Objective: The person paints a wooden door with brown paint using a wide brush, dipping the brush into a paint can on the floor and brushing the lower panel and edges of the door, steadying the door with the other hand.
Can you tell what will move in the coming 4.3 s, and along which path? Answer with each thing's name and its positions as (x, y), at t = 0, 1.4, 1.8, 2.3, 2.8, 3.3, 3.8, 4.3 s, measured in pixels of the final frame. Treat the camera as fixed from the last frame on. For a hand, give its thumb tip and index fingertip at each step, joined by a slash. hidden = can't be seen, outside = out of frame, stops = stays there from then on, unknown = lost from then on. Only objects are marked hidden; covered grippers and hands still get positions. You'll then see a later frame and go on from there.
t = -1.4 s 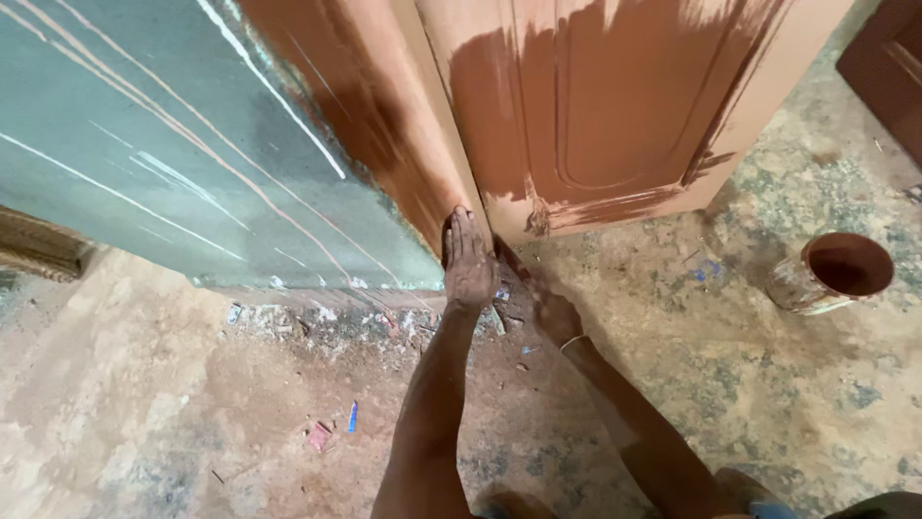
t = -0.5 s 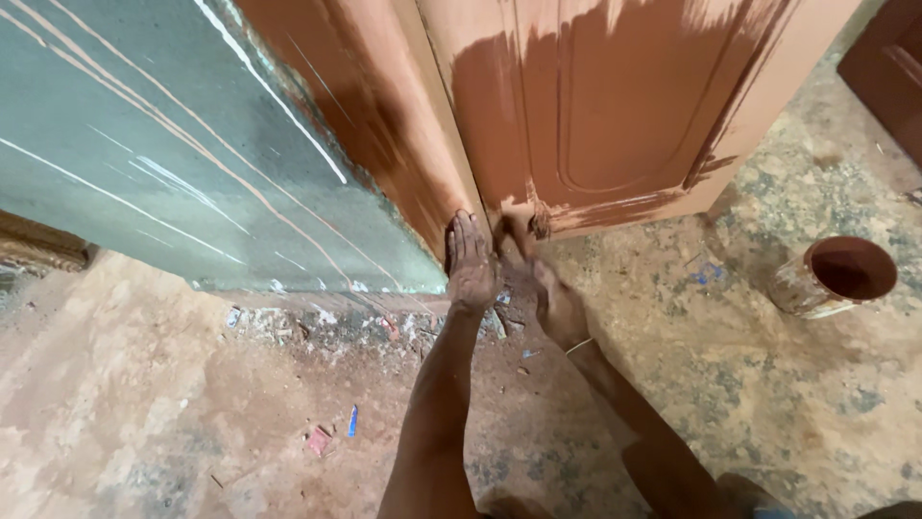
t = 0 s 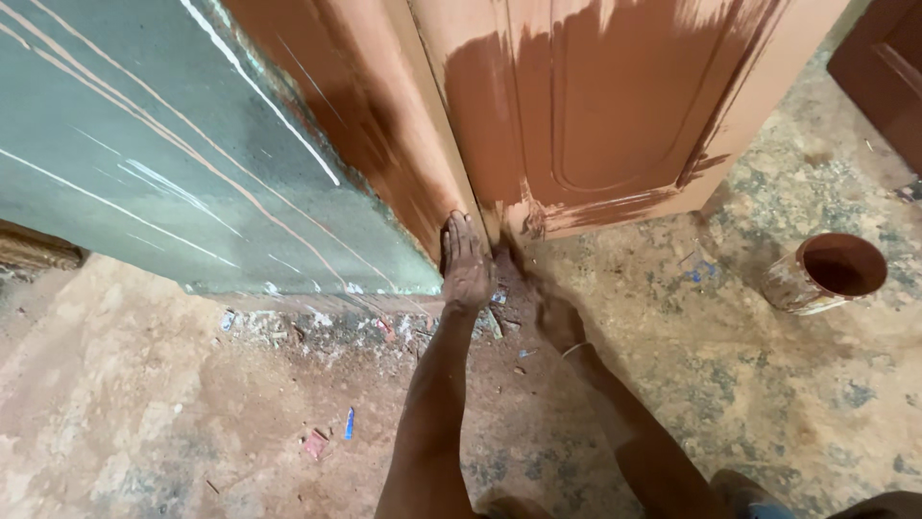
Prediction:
wide paint brush: (516, 259) (519, 199) (510, 233) (517, 265) (513, 194) (521, 274) (509, 199) (513, 222)
left hand: (491, 248)/(467, 217) (490, 250)/(466, 213) (497, 247)/(470, 214) (490, 253)/(468, 213) (488, 250)/(470, 211) (493, 260)/(468, 216) (479, 263)/(469, 216) (487, 249)/(469, 208)
right hand: (535, 290)/(533, 269) (537, 263)/(538, 237) (534, 286)/(529, 259) (521, 296)/(508, 276) (520, 264)/(507, 248) (520, 282)/(506, 274) (513, 255)/(505, 238) (515, 252)/(505, 236)

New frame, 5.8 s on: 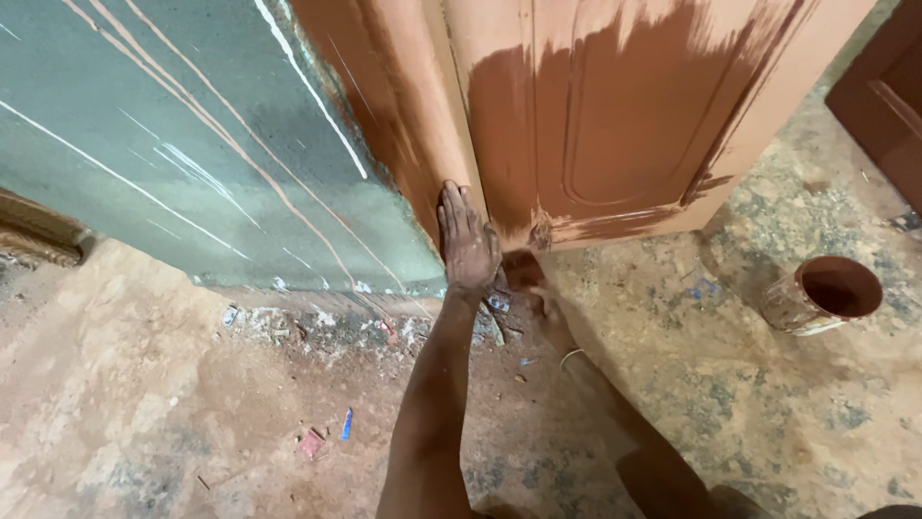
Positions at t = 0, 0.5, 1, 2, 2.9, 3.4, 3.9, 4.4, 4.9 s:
wide paint brush: (524, 274) (539, 128) (467, 229) (869, 290) (826, 326) (878, 300) (862, 122) (777, 94) (771, 125)
left hand: (488, 227)/(459, 186) (491, 228)/(463, 188) (528, 218)/(508, 170) (765, 298)/(778, 247) (750, 298)/(730, 249) (781, 253)/(749, 211) (699, 178)/(678, 135) (674, 157)/(659, 104) (665, 162)/(657, 111)
right hand: (527, 293)/(521, 271) (542, 226)/(544, 179) (498, 302)/(498, 296) outside/(906, 286) (822, 334)/(837, 313) outside/(903, 307) outside (774, 186)/(780, 154) (775, 202)/(782, 168)

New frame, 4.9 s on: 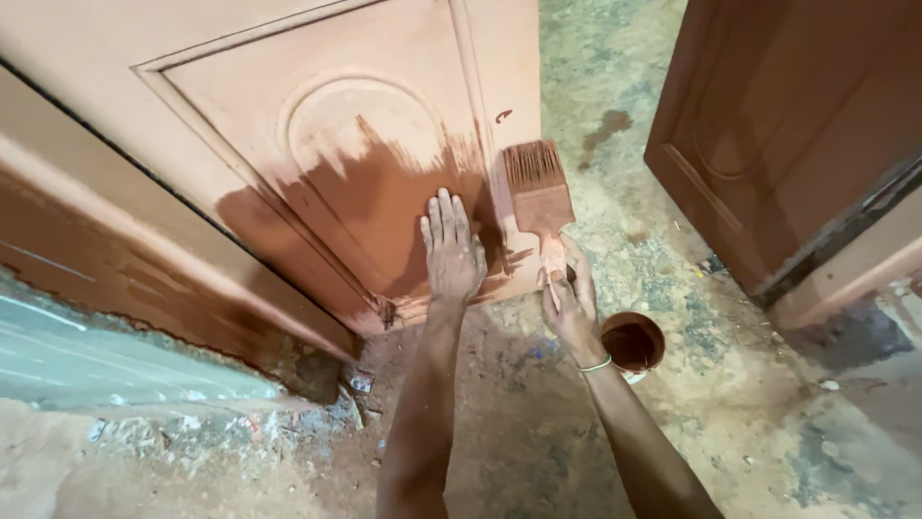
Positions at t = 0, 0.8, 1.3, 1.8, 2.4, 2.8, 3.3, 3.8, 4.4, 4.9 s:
wide paint brush: (542, 205) (519, 255) (535, 266) (538, 226) (536, 238) (525, 248) (529, 229) (525, 295) (580, 169) (551, 267)
right hand: (555, 272)/(562, 239) (528, 297)/(537, 265) (544, 290)/(550, 269) (548, 276)/(556, 242) (550, 283)/(554, 248) (534, 287)/(543, 255) (539, 275)/(544, 241) (528, 313)/(534, 295) (597, 243)/(602, 197) (562, 281)/(545, 266)

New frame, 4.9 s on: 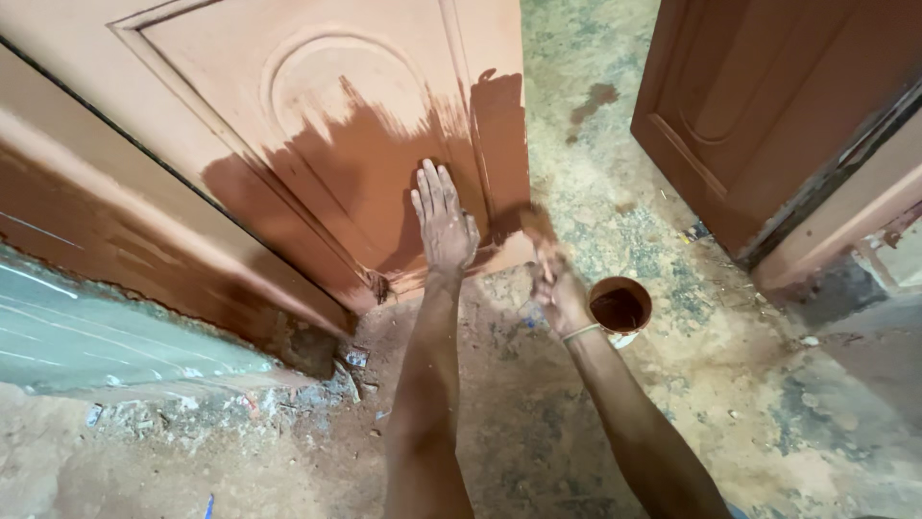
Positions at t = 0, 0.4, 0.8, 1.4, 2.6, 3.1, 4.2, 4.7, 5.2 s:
wide paint brush: (540, 235) (474, 133) (501, 272) (467, 152) (496, 230) (472, 162) (535, 239) (511, 68) (511, 255)
left hand: (465, 216)/(438, 165) (451, 214)/(420, 167) (448, 210)/(413, 162) (443, 212)/(409, 164) (442, 205)/(406, 156) (442, 204)/(407, 156) (456, 207)/(428, 154) stops
right hand: (552, 248)/(534, 235) (498, 206)/(501, 158) (523, 277)/(504, 259) (517, 210)/(488, 182) (497, 260)/(494, 235) (505, 228)/(495, 189) (540, 272)/(543, 237) (545, 169)/(527, 117) (529, 284)/(510, 264)

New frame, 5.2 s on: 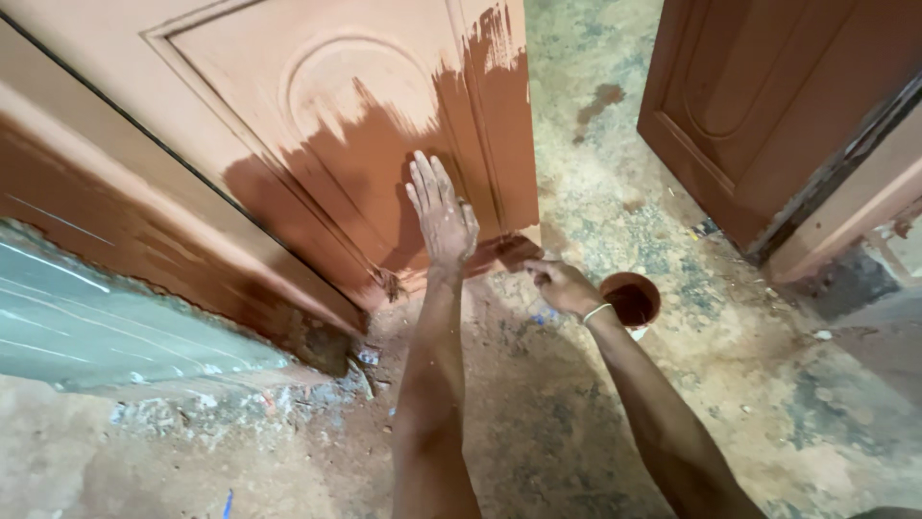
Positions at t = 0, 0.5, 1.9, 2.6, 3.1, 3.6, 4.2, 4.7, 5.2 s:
wide paint brush: (520, 254) (529, 80) (536, 273) (536, 269) (482, 299) (572, 258) (489, 288) (512, 274) (579, 248)
left hand: (460, 203)/(432, 154) (459, 206)/(431, 159) (479, 269)/(462, 228) (469, 271)/(446, 231) (472, 265)/(448, 225) stops
right hand: (538, 281)/(520, 263) (539, 158)/(542, 115) (537, 291)/(546, 270) (525, 282)/(533, 261) (479, 305)/(478, 284) (564, 263)/(547, 272) (483, 291)/(479, 279) (515, 280)/(514, 263) (586, 257)/(564, 258)

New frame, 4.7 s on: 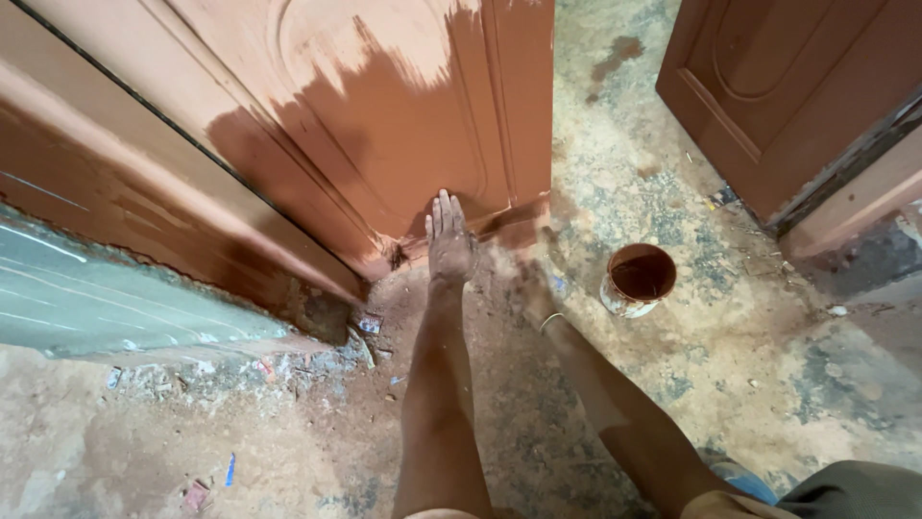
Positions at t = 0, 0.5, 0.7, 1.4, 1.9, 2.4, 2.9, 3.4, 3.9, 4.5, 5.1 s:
wide paint brush: (520, 242) (592, 216) (576, 217) (519, 189) (482, 229) (441, 208) (392, 161) (458, 269) (577, 230) (501, 248) (488, 258)
left hand: (475, 229)/(451, 184) (472, 233)/(446, 188) (475, 229)/(451, 184) (476, 227)/(449, 183) (455, 227)/(421, 183) (417, 222)/(372, 197) (398, 240)/(353, 215) (399, 239)/(353, 210) (462, 227)/(421, 197) (460, 243)/(423, 222) (466, 237)/(428, 215)
right hand: (523, 248)/(523, 231) (599, 226)/(575, 226) (561, 224)/(556, 219) (522, 232)/(532, 202) (492, 255)/(483, 229) (462, 265)/(441, 228) (424, 238)/(408, 192) (461, 295)/(459, 266) (561, 259)/(583, 231) (506, 241)/(498, 253) (498, 257)/(487, 250)

